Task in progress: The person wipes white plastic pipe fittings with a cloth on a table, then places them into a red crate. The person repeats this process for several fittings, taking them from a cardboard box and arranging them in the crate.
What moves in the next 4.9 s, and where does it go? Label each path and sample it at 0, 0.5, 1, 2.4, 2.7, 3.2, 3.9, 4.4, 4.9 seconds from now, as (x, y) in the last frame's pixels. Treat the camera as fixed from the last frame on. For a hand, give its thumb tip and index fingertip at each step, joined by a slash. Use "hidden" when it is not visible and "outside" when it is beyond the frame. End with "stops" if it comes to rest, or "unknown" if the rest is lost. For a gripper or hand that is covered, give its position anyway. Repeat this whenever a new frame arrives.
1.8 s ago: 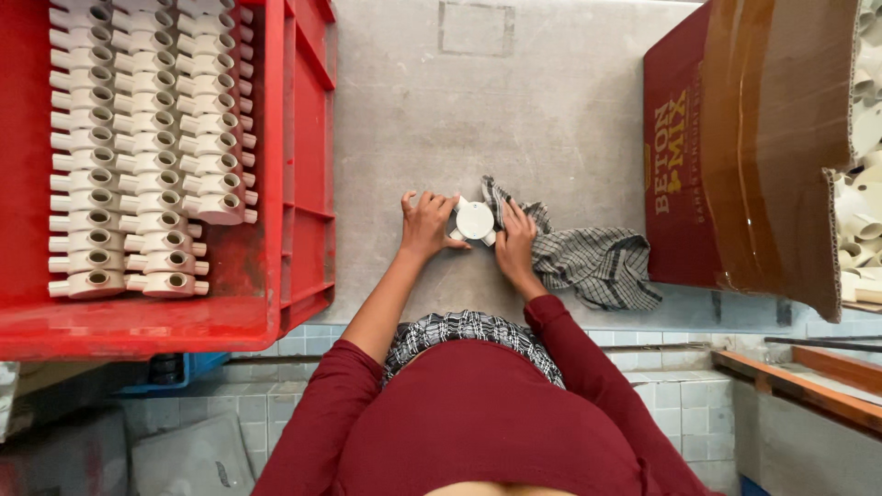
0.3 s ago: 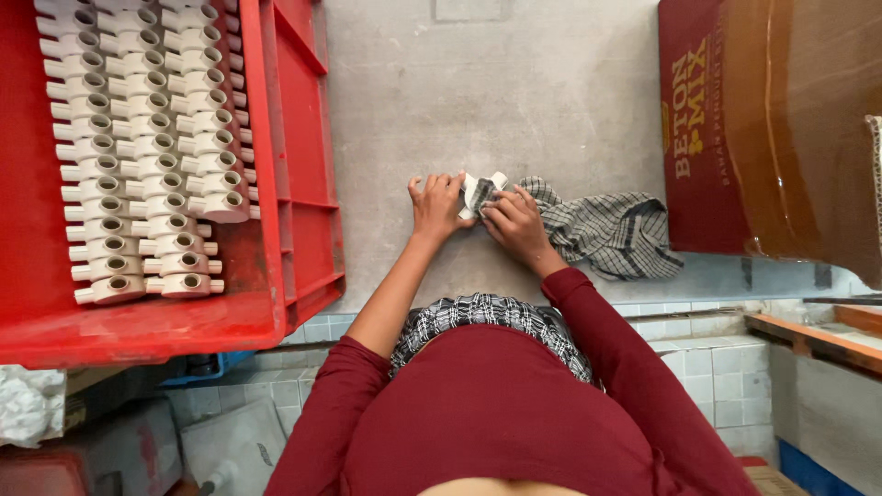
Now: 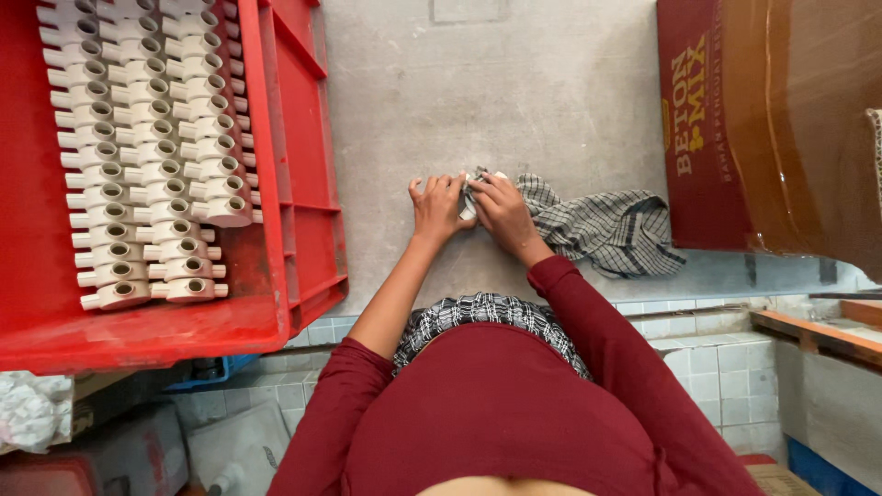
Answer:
white four-way plastic pipe fitting: (477, 197) (478, 197) (478, 194) (478, 193) (481, 192) (483, 192) (441, 162) (240, 159) (161, 220)
grey checked cloth: (595, 229) (592, 228) (592, 228) (591, 227) (595, 232) (531, 279) stops
left hand: (476, 224)/(463, 178) (474, 224)/(463, 180) (469, 222)/(460, 179) (470, 219)/(461, 177) (475, 219)/(460, 174) (474, 180)/(439, 171) (409, 146)/(414, 147) (180, 201)/(173, 152) (71, 201)/(112, 200)
right hand: (473, 200)/(471, 194) (472, 214)/(467, 194) (458, 214)/(464, 212) (491, 212)/(476, 194) (496, 214)/(498, 184) (512, 188)/(507, 183) (465, 159)/(482, 140) (305, 154)/(291, 92) (153, 202)/(160, 169)

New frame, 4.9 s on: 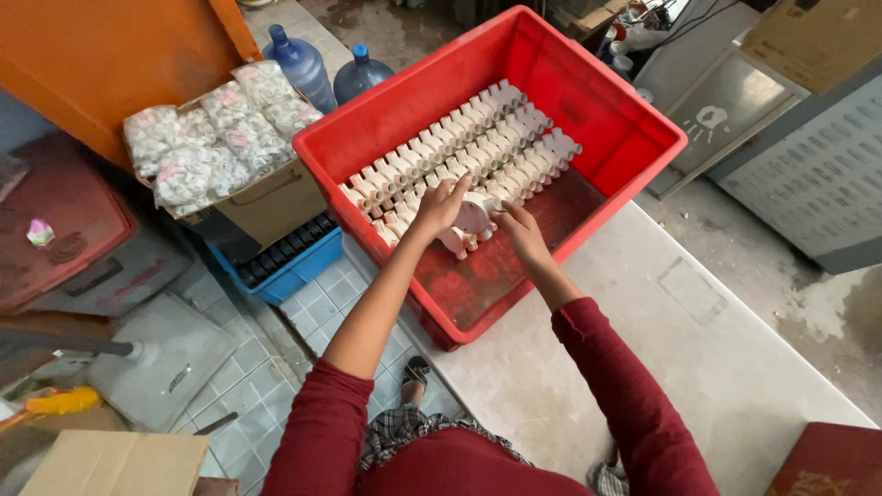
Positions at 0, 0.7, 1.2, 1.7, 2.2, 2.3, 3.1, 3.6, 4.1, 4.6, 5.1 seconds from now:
white four-way plastic pipe fitting: (473, 218) (451, 234) (449, 243) (450, 244) (447, 247) (447, 247) (446, 250) (467, 256) (501, 267) stops
left hand: (473, 175)/(457, 184) (473, 164)/(452, 199) (474, 171)/(454, 202) (472, 185)/(450, 208) (473, 200)/(456, 214) (475, 205)/(455, 215) (478, 231)/(451, 224) (574, 234)/(565, 202) (770, 483)/(813, 450) outside outside
right hand: (494, 212)/(501, 201) (465, 229)/(466, 237) (465, 242)/(466, 255) (462, 244)/(462, 255) (456, 247)/(457, 259) (457, 246)/(458, 255) (453, 263)/(466, 259) (481, 240)/(485, 233) (723, 463)/(721, 435) outside outside

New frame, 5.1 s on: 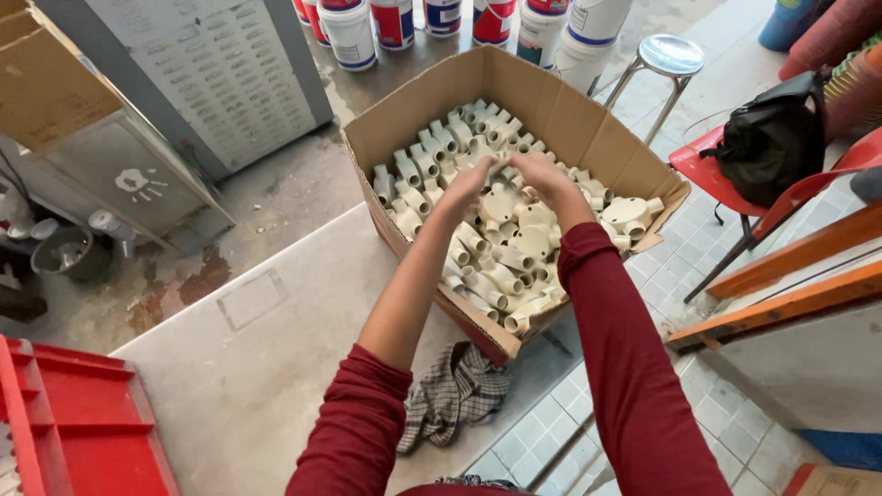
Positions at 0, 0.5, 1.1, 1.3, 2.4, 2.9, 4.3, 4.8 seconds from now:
grey checked cloth: (452, 393) (452, 393) (452, 393) (452, 393) (452, 393) (452, 393) (428, 399) (429, 399)
white three-way plastic pipe fitting: (500, 203) (497, 206) (504, 176) (503, 159) (287, 379) (325, 433) (339, 435) (337, 434)
left hand: (502, 156)/(483, 176) (499, 169)/(493, 193) (503, 126)/(491, 167) (476, 118)/(486, 114) (232, 378)/(269, 357) (279, 430)/(305, 440) (340, 473)/(312, 428) (338, 472)/(311, 430)
right hand: (500, 158)/(514, 159) (496, 176)/(513, 189) (499, 156)/(506, 180) (520, 138)/(521, 171) (307, 372)/(307, 360) (339, 418)/(339, 418) (308, 449)/(303, 448) (308, 449)/(304, 449)

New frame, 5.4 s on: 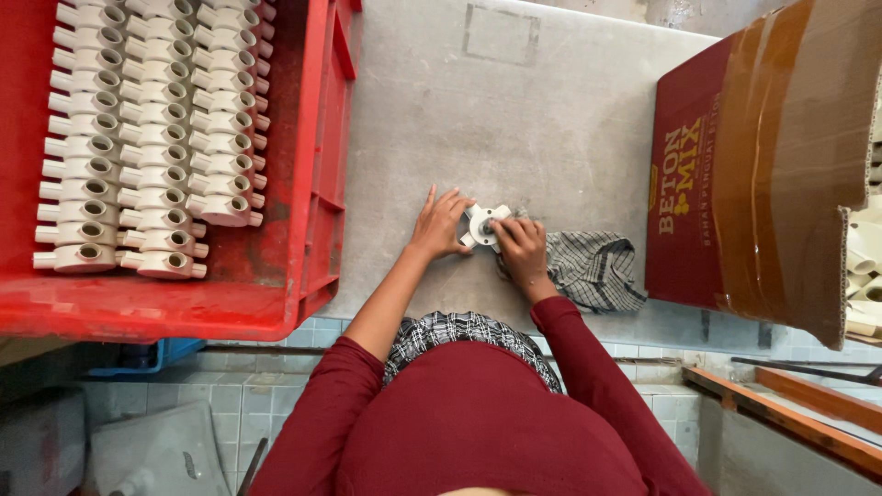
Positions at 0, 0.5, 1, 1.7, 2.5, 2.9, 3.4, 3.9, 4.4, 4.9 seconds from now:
right hand: (494, 229)/(491, 223) (477, 247)/(481, 218) (478, 264)/(468, 239) (485, 208)/(491, 215) (519, 256)/(517, 234) (509, 249)/(515, 224) (501, 245)/(508, 213) (525, 244)/(519, 224) (500, 213)/(492, 207) (503, 217)/(494, 210)

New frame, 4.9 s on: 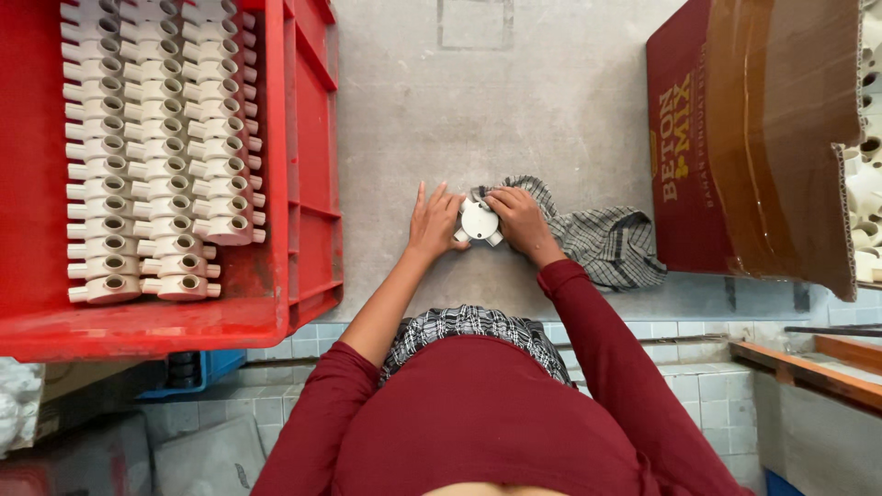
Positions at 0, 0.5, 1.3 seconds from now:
left hand: (466, 249)/(463, 198) (467, 249)/(463, 200) (453, 235)/(473, 190)
right hand: (495, 205)/(485, 200) (500, 243)/(500, 214) (491, 216)/(486, 204)

